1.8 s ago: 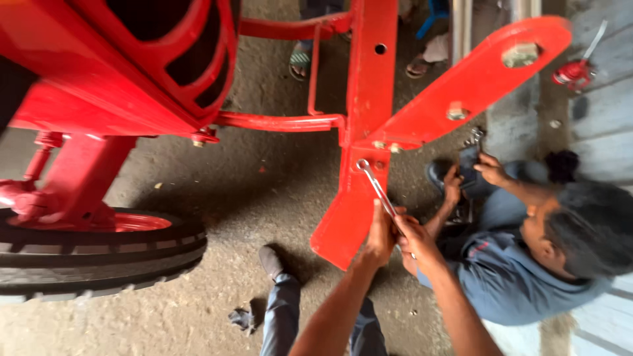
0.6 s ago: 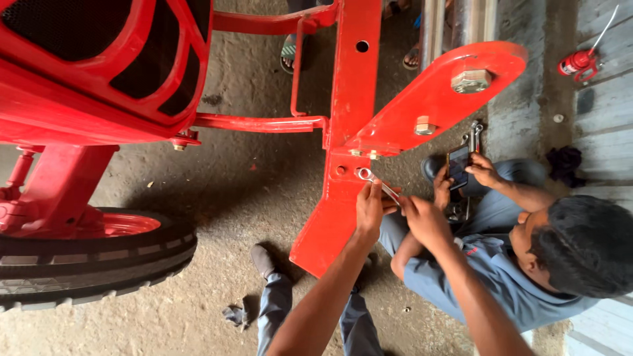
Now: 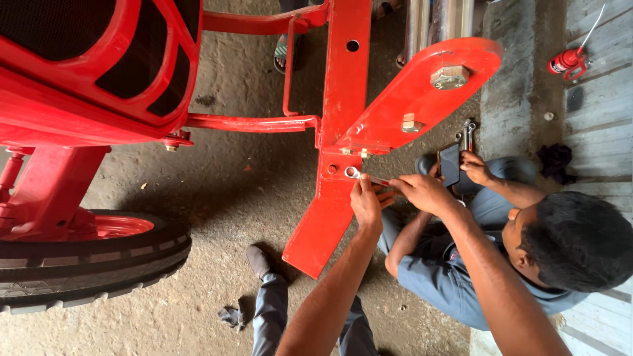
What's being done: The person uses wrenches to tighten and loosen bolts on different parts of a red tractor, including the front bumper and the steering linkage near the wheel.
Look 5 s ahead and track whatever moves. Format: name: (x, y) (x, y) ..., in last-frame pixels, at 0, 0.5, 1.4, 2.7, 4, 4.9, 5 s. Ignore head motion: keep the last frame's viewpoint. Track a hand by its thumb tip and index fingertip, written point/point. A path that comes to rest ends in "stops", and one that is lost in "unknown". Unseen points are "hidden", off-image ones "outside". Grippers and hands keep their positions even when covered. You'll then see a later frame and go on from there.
long silver double-ended ring wrench: (392, 185) (396, 182) (395, 181) (367, 207) (371, 210) (380, 212) (372, 212)
left hand: (362, 175)/(374, 178) (361, 173)/(375, 177) (401, 169)/(412, 173) (349, 185)/(368, 189) (369, 208)/(398, 210) (380, 213)/(396, 221) (370, 212)/(388, 218)
right hand: (394, 182)/(402, 188) (395, 184)/(404, 185) (412, 184)/(413, 176) (375, 212)/(371, 215) (382, 214)/(380, 225) (393, 219)/(388, 230) (388, 219)/(384, 232)

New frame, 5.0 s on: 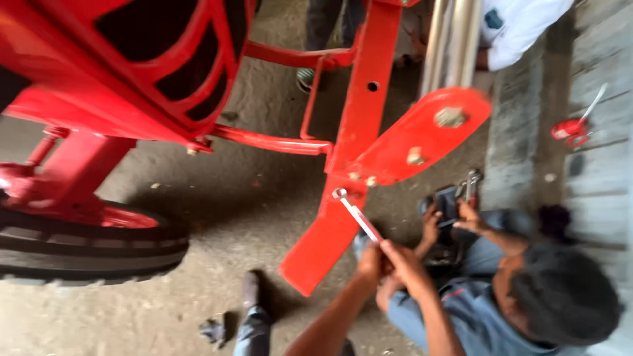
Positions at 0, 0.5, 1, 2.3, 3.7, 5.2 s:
long silver double-ended ring wrench: (376, 236) (396, 221) (404, 190) (413, 154) (411, 173) (411, 186)
left hand: (374, 236)/(391, 245) (375, 203)/(383, 207) (357, 194)/(346, 193) (354, 162)/(331, 155) (341, 163)/(331, 168) (337, 172)/(330, 167)
right hand: (390, 245)/(385, 257) (404, 225)/(405, 235) (402, 190)/(411, 194) (485, 141)/(463, 153) (481, 164)/(462, 174) (459, 187)/(451, 186)

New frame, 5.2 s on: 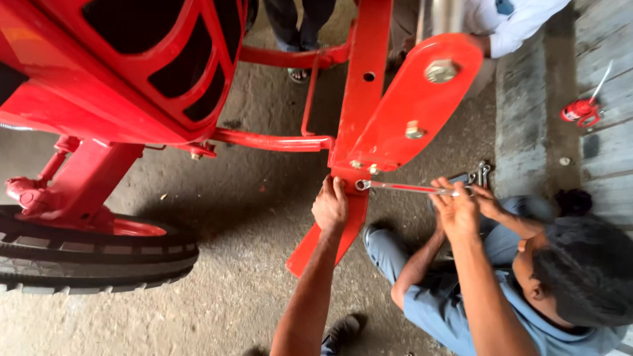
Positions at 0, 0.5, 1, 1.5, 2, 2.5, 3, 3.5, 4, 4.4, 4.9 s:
long silver double-ended ring wrench: (415, 189) (400, 195) (404, 197) (398, 192) (400, 210) (400, 222) (442, 243) (571, 258) (563, 125) (581, 114) (490, 151)
left hand: (338, 179)/(331, 175) (337, 179)/(332, 177) (337, 177)/(333, 176) (331, 177)/(331, 178) (342, 189)/(337, 184) (352, 195)/(342, 192) (380, 169)/(372, 169) (461, 45)/(451, 24) (507, 21)/outside outside/(556, 32) outside/(553, 42)
right hand: (464, 186)/(456, 185) (436, 197)/(442, 195) (489, 208)/(460, 208) (483, 211)/(457, 207) (461, 212)/(454, 210) (401, 229)/(413, 231) (447, 234)/(448, 255) (584, 266)/(555, 274) (576, 135)/(554, 137) (599, 117)/(552, 128) (501, 151)/(484, 152)

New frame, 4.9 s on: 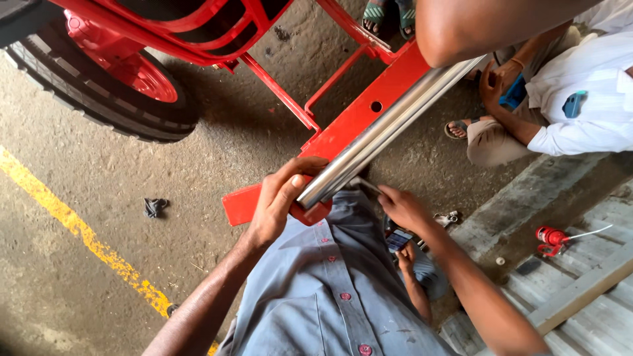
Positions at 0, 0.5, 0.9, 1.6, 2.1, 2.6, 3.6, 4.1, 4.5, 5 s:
long silver double-ended ring wrench: (381, 192) (358, 176) (358, 177) (336, 137) (320, 120) (309, 118) (347, 173) (383, 216) (407, 230) (374, 239)
left hand: (300, 176)/(323, 162) (328, 138)/(336, 143) (333, 149)/(335, 164) (300, 96)/(317, 100) (270, 94)/(285, 94) (256, 102)/(269, 100) (322, 160)/(328, 157) (322, 163)/(327, 163) (319, 178)/(325, 170) (277, 197)/(288, 191)
right hand: (382, 197)/(381, 190) (357, 179)/(352, 173) (364, 182)/(357, 176) (343, 139)/(334, 131) (349, 123)/(339, 121) (350, 123)/(342, 124) (344, 181)/(338, 162) (349, 190)/(341, 179) (373, 199)/(364, 190) (358, 220)/(360, 209)

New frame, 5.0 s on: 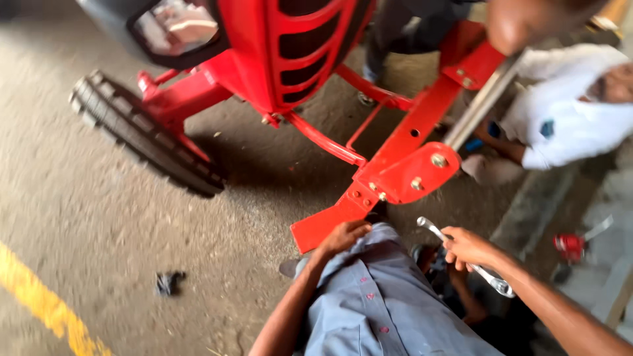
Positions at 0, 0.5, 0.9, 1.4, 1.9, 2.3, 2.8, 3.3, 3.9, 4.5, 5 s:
long silver double-ended ring wrench: (465, 257) (306, 224) (267, 207) (278, 212) (286, 229) (286, 226) (239, 237) (82, 243) (124, 124) (154, 110) (120, 90)
left hand: (370, 229)/(371, 226) (299, 184)/(311, 198) (251, 167)/(269, 176) (272, 172)/(290, 182) (285, 186)/(302, 201) (271, 180)/(293, 187) (174, 228)/(185, 220) (1, 267)/(15, 251) outside outside (11, 79)/(23, 86)
right hand: (445, 241)/(439, 234) (448, 193)/(434, 200) (482, 106)/(483, 82) (421, 123)/(411, 129) (413, 151)/(400, 148) (348, 189)/(339, 186) (257, 239)/(258, 237) (92, 249)/(99, 254) (123, 126)/(123, 127) (149, 108)/(150, 111) (113, 91)/(115, 94)

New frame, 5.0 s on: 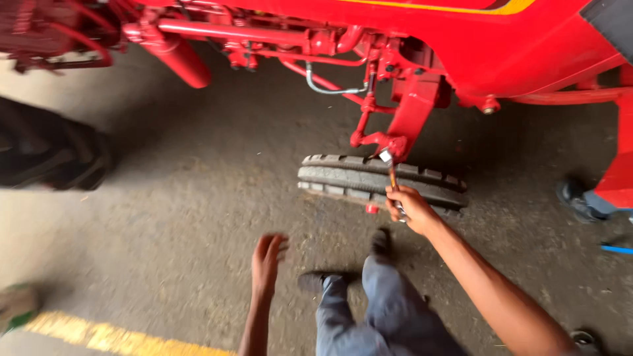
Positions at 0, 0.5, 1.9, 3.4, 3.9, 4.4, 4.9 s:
long silver double-ended ring wrench: (395, 186) (369, 150) (352, 153) (362, 146) (363, 135) stops
left hand: (278, 241)/(284, 239) (328, 148)/(326, 146) (320, 144)/(320, 142) stops
right hand: (389, 190)/(387, 192) (375, 166)/(375, 153) (370, 165)/(357, 152) (367, 156)/(367, 145) (366, 147)/(367, 142) (364, 142)/(365, 136) (364, 142)/(365, 134)

